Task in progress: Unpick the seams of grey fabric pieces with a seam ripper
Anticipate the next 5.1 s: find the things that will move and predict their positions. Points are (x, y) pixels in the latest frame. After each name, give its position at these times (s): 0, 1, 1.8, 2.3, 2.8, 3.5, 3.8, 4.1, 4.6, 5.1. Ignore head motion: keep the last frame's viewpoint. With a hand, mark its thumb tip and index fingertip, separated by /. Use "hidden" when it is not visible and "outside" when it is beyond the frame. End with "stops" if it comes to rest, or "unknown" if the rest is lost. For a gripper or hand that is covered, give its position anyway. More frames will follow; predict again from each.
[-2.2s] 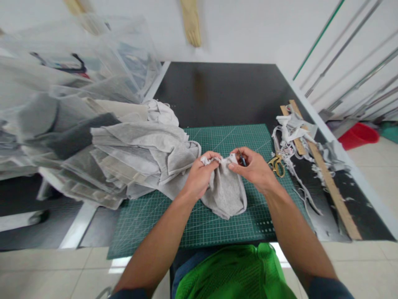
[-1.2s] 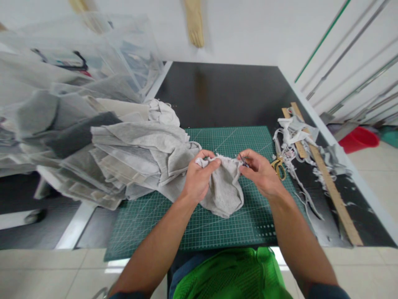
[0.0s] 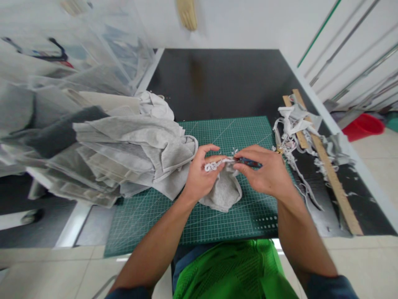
right hand: (235, 165)/(232, 160) (231, 164)/(231, 164) (231, 164)/(232, 165) (230, 166)/(230, 165) (229, 166)/(229, 163) stops

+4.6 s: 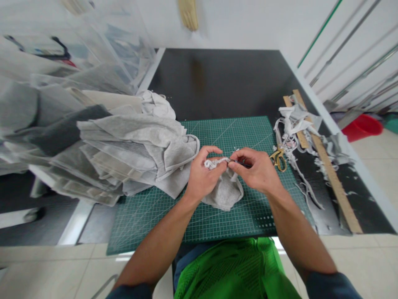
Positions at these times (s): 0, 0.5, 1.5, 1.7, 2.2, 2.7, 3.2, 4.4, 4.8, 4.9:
light grey fabric piece: (224, 186) (224, 186) (224, 183) (222, 181) stops
small dark metal thread snips (seam ripper): (241, 160) (241, 160) (254, 147) (244, 155) (246, 150) (240, 156) (245, 146) (242, 157) (243, 157) (245, 155)
left hand: (227, 162)/(221, 155) (228, 162)/(220, 154) (226, 159)/(219, 150) (222, 155)/(216, 151) (215, 149)/(216, 149) (225, 159)/(215, 158) (218, 155)/(210, 152) (217, 154)/(211, 147) (220, 156)/(214, 150) (221, 156)/(213, 149)
right hand: (230, 164)/(230, 163) (229, 163)/(231, 164) (244, 147)/(244, 146) (229, 160)/(237, 151) (236, 152)/(234, 153) (230, 159)/(233, 156) (239, 150)/(239, 146) (232, 155)/(233, 153) (233, 156)/(232, 147) (236, 154)/(232, 146)

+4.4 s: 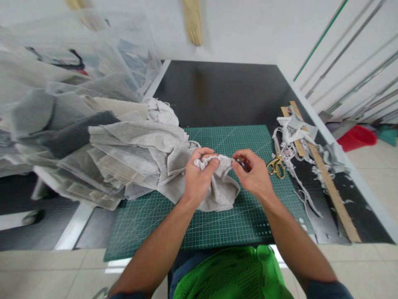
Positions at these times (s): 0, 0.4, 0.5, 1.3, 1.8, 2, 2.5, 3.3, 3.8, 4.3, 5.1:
left hand: (219, 160)/(213, 153) (222, 162)/(216, 156) (223, 162)/(215, 155) (225, 164)/(215, 156) (226, 165)/(217, 157) (226, 165)/(216, 157) (226, 165)/(215, 155) (227, 167)/(216, 157) (227, 167)/(215, 156) (227, 167)/(215, 155) (222, 162)/(211, 153)
right hand: (233, 162)/(234, 159) (234, 163)/(234, 154) (237, 160)/(233, 153) (232, 171)/(230, 164) (232, 172)/(231, 166) (232, 172)/(230, 167) (233, 170)/(232, 166) (232, 171)/(230, 167) (232, 171)/(230, 166) (234, 167)/(230, 167) (233, 171)/(231, 166)

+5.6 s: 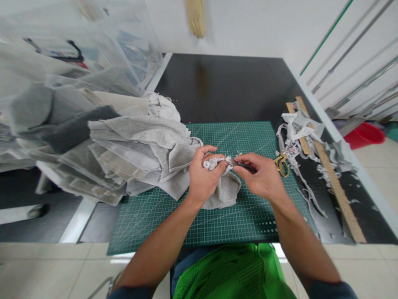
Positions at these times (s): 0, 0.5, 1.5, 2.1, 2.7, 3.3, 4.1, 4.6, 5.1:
small dark metal thread snips (seam ripper): (243, 165) (242, 164) (249, 158) (239, 167) (241, 163) (244, 162) (243, 157) (243, 156) (240, 165)
left hand: (226, 162)/(216, 150) (228, 163)/(216, 150) (225, 162)/(215, 148) (227, 166)/(218, 149) (228, 164)/(218, 150) (226, 161)/(218, 155) (235, 168)/(230, 161) (227, 160)/(222, 159) (230, 162)/(220, 153)
right hand: (234, 168)/(232, 162) (234, 168)/(232, 164) (239, 159)/(239, 157) (232, 170)/(231, 164) (236, 164)/(236, 162) (228, 163)/(233, 165) (233, 162)/(234, 154) (233, 159)/(235, 156) (227, 166)/(231, 164)

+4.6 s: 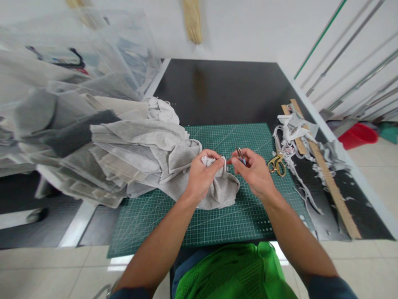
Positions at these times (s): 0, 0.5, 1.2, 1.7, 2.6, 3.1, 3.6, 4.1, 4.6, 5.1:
light grey fabric piece: (220, 184) (220, 183) (228, 174) (219, 184) (222, 182) (222, 184) (224, 190) (220, 181) (219, 172) (221, 173)
small dark metal thread snips (seam ripper): (241, 156) (238, 165) (266, 146) (237, 174) (246, 155) (240, 163) (234, 161) (249, 154) (252, 158) (255, 156)
left hand: (225, 160)/(220, 160) (227, 162)/(218, 154) (219, 158)/(213, 152) (218, 166)/(226, 155) (226, 160)/(225, 159) (225, 158)/(222, 156) (223, 157)/(212, 144) (227, 163)/(224, 163) (216, 157)/(216, 153) (222, 169)/(220, 154)
right hand: (231, 159)/(232, 157) (225, 166)/(229, 164) (257, 146)/(258, 151) (228, 173)/(220, 165) (235, 161)/(232, 155) (227, 168)/(234, 172) (222, 183)/(221, 168) (230, 163)/(234, 159) (238, 157)/(242, 159) (241, 157)/(241, 155)

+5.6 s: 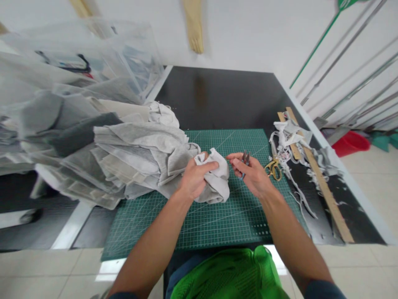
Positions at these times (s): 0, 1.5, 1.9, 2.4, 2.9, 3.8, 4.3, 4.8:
small dark metal thread snips (seam ripper): (245, 162) (239, 160) (232, 161) (233, 162) (233, 164) (233, 161) (233, 164) (239, 158)
left hand: (221, 164)/(211, 164) (221, 161)/(215, 157) (223, 169)/(218, 154) (219, 162)/(214, 153) stops
right hand: (233, 162)/(228, 160) (234, 163)/(232, 147) (232, 164)/(227, 156) (232, 163)/(227, 157) (232, 165)/(225, 159) (233, 164)/(227, 158) (231, 164)/(225, 161) (231, 161)/(232, 152)

